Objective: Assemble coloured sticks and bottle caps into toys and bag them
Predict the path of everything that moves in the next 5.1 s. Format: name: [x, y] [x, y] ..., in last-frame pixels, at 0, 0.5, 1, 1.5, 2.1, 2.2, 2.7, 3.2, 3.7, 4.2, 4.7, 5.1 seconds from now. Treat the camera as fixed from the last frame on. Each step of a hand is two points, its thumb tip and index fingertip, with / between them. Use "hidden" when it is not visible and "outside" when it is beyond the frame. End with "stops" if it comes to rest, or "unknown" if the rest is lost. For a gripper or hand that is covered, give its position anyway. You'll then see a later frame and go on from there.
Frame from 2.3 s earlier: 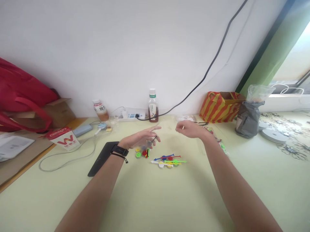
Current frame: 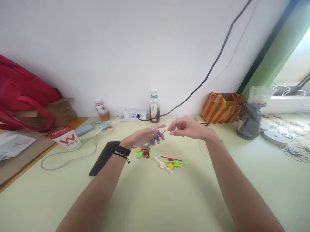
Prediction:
clear plastic bag: [160, 135] [159, 127] [159, 127] [161, 133] [169, 128] [170, 127] [168, 129] [164, 137] [164, 137] [167, 135] [170, 136] [172, 135]
blue stick-and-cap toy: [158, 137] [154, 130] [153, 131] [156, 129] [161, 132] [161, 132] [159, 130] [162, 137] [159, 138] [163, 137] [165, 140] [168, 142]
red stick-and-cap toy: [171, 159] [171, 159] [170, 159] [171, 127] [178, 123] [181, 125] [167, 138] [166, 140] [165, 141] [169, 140] [172, 142] [173, 143]
yellow stick-and-cap toy: [170, 166] [170, 166] [170, 166] [170, 166] [170, 166] [170, 166] [170, 166] [169, 166] [172, 158] [175, 146] [175, 125] [179, 122]
left hand: [157, 127]/[167, 126] [158, 123]/[161, 130] [160, 128]/[158, 130] [164, 135]/[161, 133] [168, 140]/[163, 137] [168, 139]/[163, 136] [166, 137]/[161, 134] [164, 143]/[162, 136] [165, 146]/[164, 136] [166, 143]/[165, 136] [172, 148]/[169, 138] [175, 148]/[174, 142]
right hand: [171, 134]/[168, 132] [177, 128]/[176, 128] [176, 165]/[176, 162] [179, 127]/[174, 128] [183, 119]/[179, 118] [184, 120]/[181, 119] [186, 121]/[186, 123] [173, 172]/[173, 166] [177, 158]/[176, 158] [180, 146]/[180, 146] [179, 123]/[180, 124] [180, 114]/[183, 115]

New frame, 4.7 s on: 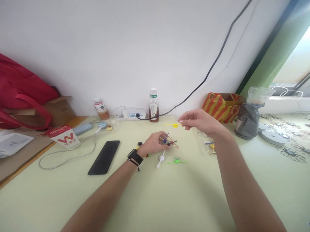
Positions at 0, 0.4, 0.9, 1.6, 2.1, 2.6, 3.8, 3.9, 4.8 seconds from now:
blue stick-and-cap toy: [165, 140] [168, 142] [168, 140] [168, 140] [168, 141] [167, 142] [168, 145] [168, 146] [168, 142]
yellow stick-and-cap toy: [175, 125] [179, 122] [177, 125] [173, 126] [173, 128] [170, 133] [176, 137] [176, 139] [169, 133]
left hand: [171, 148]/[169, 139] [174, 148]/[173, 142] [174, 146]/[173, 142] [174, 145]/[174, 141] [173, 146]/[174, 141] [176, 146]/[174, 142] [178, 149]/[176, 138] [179, 150]/[176, 139] [178, 147]/[173, 138]
right hand: [179, 123]/[180, 124] [180, 114]/[183, 115] [179, 117]/[178, 118] [177, 119]/[172, 120] [175, 122]/[170, 124] [173, 127]/[171, 126] [177, 126]/[177, 129] [177, 127]/[181, 133] [169, 119]/[178, 132]

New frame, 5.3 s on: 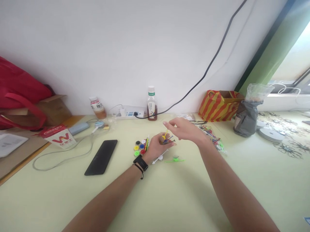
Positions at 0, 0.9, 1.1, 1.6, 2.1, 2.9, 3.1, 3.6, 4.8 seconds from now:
green stick-and-cap toy: [176, 160] [176, 160] [176, 160] [176, 160] [176, 160] [173, 127] [175, 115] [174, 121] [174, 124]
right hand: [164, 123]/[175, 133] [162, 125]/[172, 138] [163, 125]/[173, 138] [168, 120]/[177, 130] [173, 152]/[179, 149] [175, 124]/[178, 126] [177, 117]/[179, 120] [175, 121]/[175, 122] [179, 117]/[175, 118]

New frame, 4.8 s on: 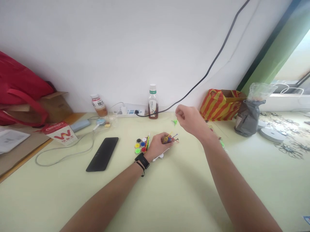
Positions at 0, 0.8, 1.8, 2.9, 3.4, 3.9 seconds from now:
clear plastic bag: [171, 131] [172, 134] [172, 135] [172, 137] [169, 139] [171, 135]
green stick-and-cap toy: [175, 122] [174, 136] [175, 137] [174, 137] [173, 136] [172, 134]
left hand: [175, 144]/[173, 140] [176, 145]/[173, 139] [177, 146]/[174, 141] [178, 145]/[174, 142] [175, 142]/[173, 140] [172, 139]/[170, 134]
right hand: [181, 116]/[177, 117] [178, 123]/[177, 126] [182, 128]/[180, 132] [169, 124]/[174, 134] [169, 136]/[168, 138] unknown

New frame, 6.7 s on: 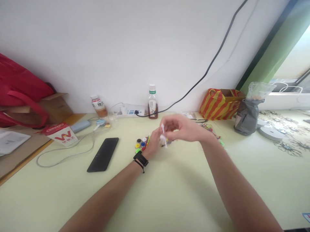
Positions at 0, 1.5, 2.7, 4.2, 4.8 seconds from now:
white stick-and-cap toy: [163, 139] [172, 125] [167, 130] [165, 137] [164, 138]
left hand: [165, 126]/[169, 131] [166, 128]/[169, 130] [164, 128]/[167, 133] [161, 129]/[162, 132] [160, 129]/[162, 133]
right hand: [165, 138]/[164, 136] [174, 120]/[171, 121] [172, 124]/[166, 126] [175, 136]/[168, 136] [169, 142]/[161, 135]

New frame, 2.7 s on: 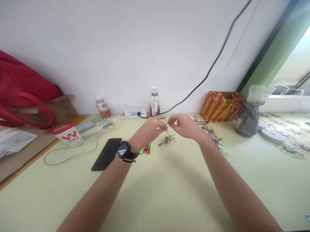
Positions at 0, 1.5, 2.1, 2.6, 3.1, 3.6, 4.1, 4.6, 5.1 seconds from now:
clear plastic bag: [168, 135] [166, 137] [165, 137] [168, 136] [174, 136] [167, 164] [171, 166] [166, 165] [166, 167]
blue stick-and-cap toy: hidden hidden hidden hidden [172, 144] [166, 171] [170, 174] [165, 172] [166, 174]
red stick-and-cap toy: hidden hidden hidden hidden [178, 144] [173, 173] [176, 173] [170, 176] [171, 179]
green stick-and-cap toy: [170, 137] [170, 138] hidden hidden [178, 138] [172, 166] [175, 165] [170, 166] [170, 169]
white stick-and-cap toy: [169, 131] [167, 137] [167, 138] [170, 135] [173, 135] [166, 162] [169, 165] [165, 164] [166, 166]
left hand: [166, 128]/[170, 133] [164, 129]/[165, 132] [163, 129]/[164, 133] [166, 122]/[167, 116] [165, 113]/[164, 100] [171, 154]/[169, 154] [168, 153]/[165, 151] [166, 148]/[165, 150] [164, 146]/[162, 144]
right hand: [174, 125]/[169, 127] [177, 137]/[170, 137] [171, 143]/[163, 136] [174, 134]/[171, 135] [182, 122]/[179, 121] [175, 154]/[173, 142] [173, 153]/[176, 157] [174, 163]/[171, 154] [177, 152]/[175, 148]

